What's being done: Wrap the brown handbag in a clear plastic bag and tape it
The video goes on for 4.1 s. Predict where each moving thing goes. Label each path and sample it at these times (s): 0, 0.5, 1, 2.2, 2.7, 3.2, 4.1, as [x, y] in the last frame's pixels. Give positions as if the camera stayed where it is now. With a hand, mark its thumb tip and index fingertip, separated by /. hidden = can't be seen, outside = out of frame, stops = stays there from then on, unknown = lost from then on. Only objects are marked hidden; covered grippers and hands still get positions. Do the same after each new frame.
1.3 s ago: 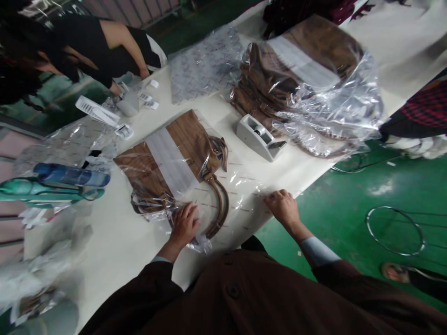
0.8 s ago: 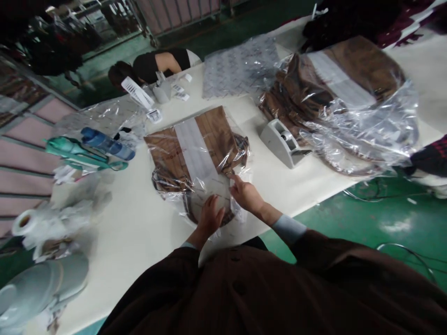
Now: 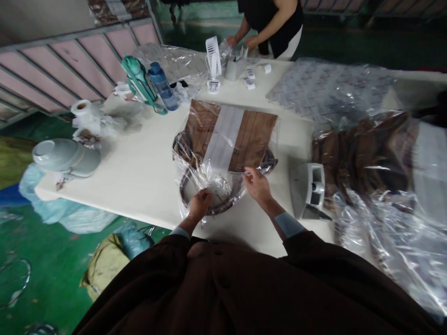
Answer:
clear plastic bag: [221, 158] [224, 158] [223, 165] [214, 169] [216, 165] [219, 163] [219, 169]
left hand: [211, 195]/[210, 196] [210, 191]/[213, 193] [219, 207]/[218, 197] [228, 222]/[228, 222] [231, 227]/[230, 227] [235, 223]/[234, 224] [229, 231]/[227, 231]
right hand: [245, 176]/[244, 169] [255, 189]/[248, 180] [264, 220]/[264, 209] [226, 218]/[227, 208] unknown

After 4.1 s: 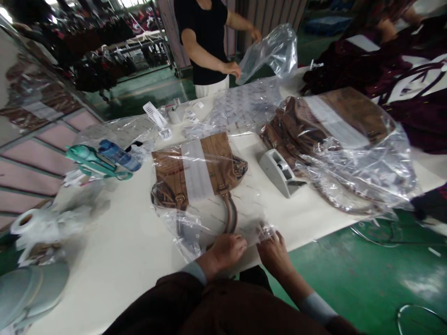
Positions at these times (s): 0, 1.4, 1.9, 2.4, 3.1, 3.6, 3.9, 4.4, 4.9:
left hand: [245, 249]/[244, 251] [240, 238]/[240, 241] [242, 234]/[243, 236] [244, 234]/[246, 236] [245, 239]/[247, 242] [241, 242]/[242, 243] [241, 248]/[241, 248] [248, 253]/[248, 251] [248, 261]/[248, 256]
right hand: [260, 241]/[255, 230] [242, 171]/[244, 160] [239, 169]/[236, 164] [235, 167]/[233, 162] [230, 181]/[229, 169] [231, 182]/[237, 172] [239, 195]/[242, 182] [281, 245]/[290, 232] unknown

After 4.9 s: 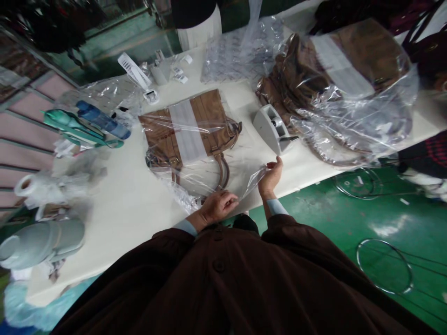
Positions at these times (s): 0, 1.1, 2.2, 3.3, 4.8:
clear plastic bag: [199, 156] [197, 153] [199, 150] [200, 150] [185, 158]
left hand: [235, 203]/[235, 200] [228, 181]/[228, 182] [242, 187]/[243, 181] [248, 203]/[248, 201] [158, 213]/[160, 216]

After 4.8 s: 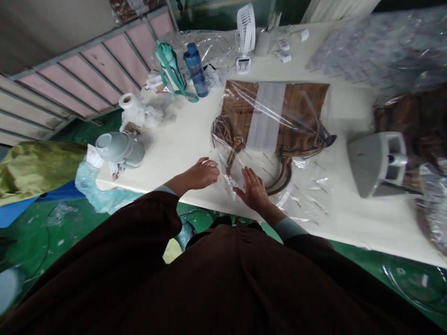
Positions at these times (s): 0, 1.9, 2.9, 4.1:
clear plastic bag: [267, 145] [266, 141] [271, 143] [266, 132]
left hand: [215, 180]/[215, 184] [243, 168]/[248, 164] [252, 180]/[257, 170] [252, 178]/[257, 163]

